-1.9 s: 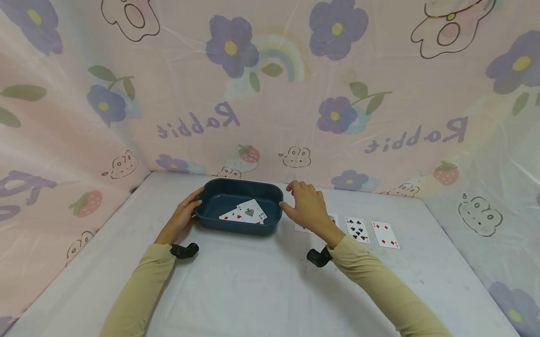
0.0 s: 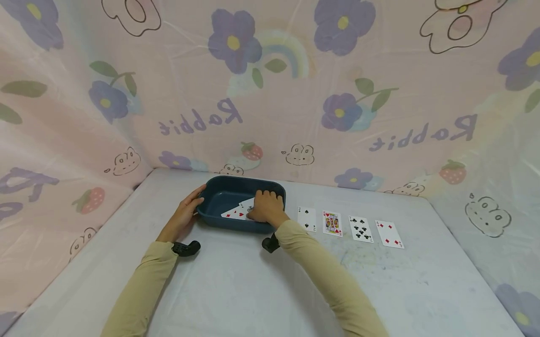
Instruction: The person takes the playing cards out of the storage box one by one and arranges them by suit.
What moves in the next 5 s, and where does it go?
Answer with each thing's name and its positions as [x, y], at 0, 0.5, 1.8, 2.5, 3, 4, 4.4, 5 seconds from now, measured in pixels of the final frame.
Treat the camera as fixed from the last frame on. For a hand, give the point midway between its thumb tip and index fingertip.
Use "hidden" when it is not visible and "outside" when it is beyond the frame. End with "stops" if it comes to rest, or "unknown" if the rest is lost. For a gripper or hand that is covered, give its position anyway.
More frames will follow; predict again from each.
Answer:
ace of spades card: [251, 208] [249, 208] [246, 208] [244, 208] [246, 207] [249, 202] [251, 199] [259, 195]
right hand: [255, 208] [253, 211] [252, 210] [249, 210] [251, 203] [254, 204] [260, 201] [270, 195]

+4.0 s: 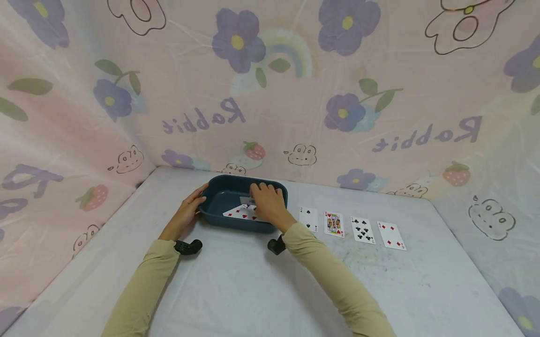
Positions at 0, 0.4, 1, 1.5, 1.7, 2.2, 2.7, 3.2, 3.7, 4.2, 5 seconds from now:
ace of spades card: [251, 201] [252, 199] [261, 195] [272, 193] [277, 194] [286, 199] [301, 208] [312, 228] [313, 242] [312, 249] [311, 253]
right hand: [256, 204] [262, 200] [272, 195] [284, 193] [289, 193] [299, 199] [313, 210] [324, 229] [323, 242] [322, 248] [323, 252]

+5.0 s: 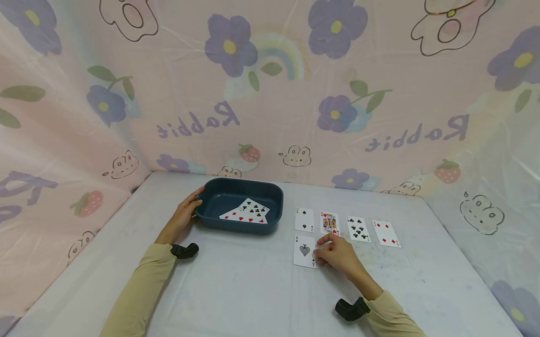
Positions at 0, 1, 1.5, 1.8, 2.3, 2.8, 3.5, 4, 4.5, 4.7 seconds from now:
right hand: [319, 252] [316, 230] [300, 216] [289, 209] [271, 200] [260, 196] [255, 193] [253, 196] [255, 199] [256, 200]

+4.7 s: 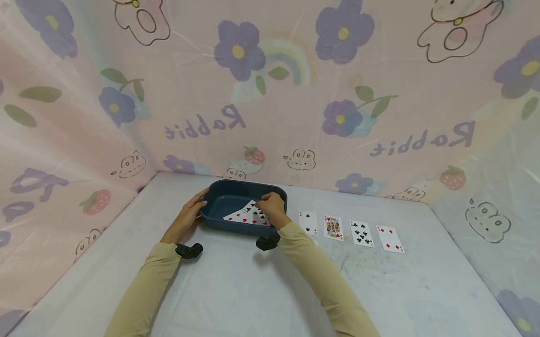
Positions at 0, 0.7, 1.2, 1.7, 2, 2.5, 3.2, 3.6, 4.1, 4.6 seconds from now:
seven of clubs card: [257, 212] [248, 208] [244, 207] [244, 206] [243, 207] [244, 208] [243, 208] [242, 206] [238, 204] [236, 200]
right hand: [260, 202] [259, 201] [254, 205] [252, 209] [252, 210] [252, 211] [252, 212] [252, 209] [249, 204] [248, 201]

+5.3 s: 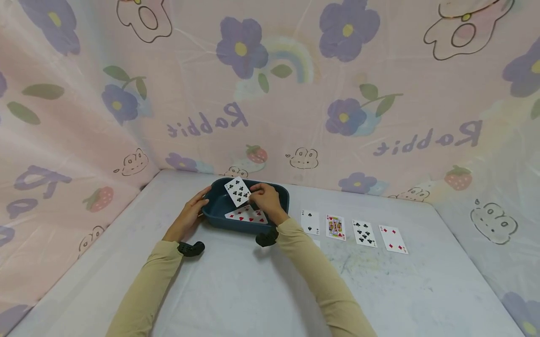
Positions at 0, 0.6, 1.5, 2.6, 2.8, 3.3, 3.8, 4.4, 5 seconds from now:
seven of clubs card: [238, 192] [243, 186] [259, 185] [284, 189] [291, 191] [302, 197] [318, 202] [343, 210] [369, 228]
right hand: [252, 194] [257, 191] [271, 192] [298, 198] [304, 201] [316, 207] [332, 213] [358, 224] [384, 242]

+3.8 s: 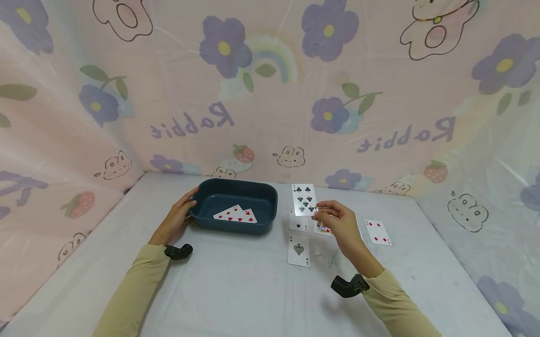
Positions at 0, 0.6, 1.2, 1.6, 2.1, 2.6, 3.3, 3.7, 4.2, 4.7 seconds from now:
seven of clubs card: [305, 199] [329, 207] [354, 222] [359, 237] [358, 251] [360, 257] stops
right hand: [319, 210] [344, 219] [369, 235] [374, 251] [374, 265] [376, 268] [379, 267] [375, 258] [366, 241] [347, 231]

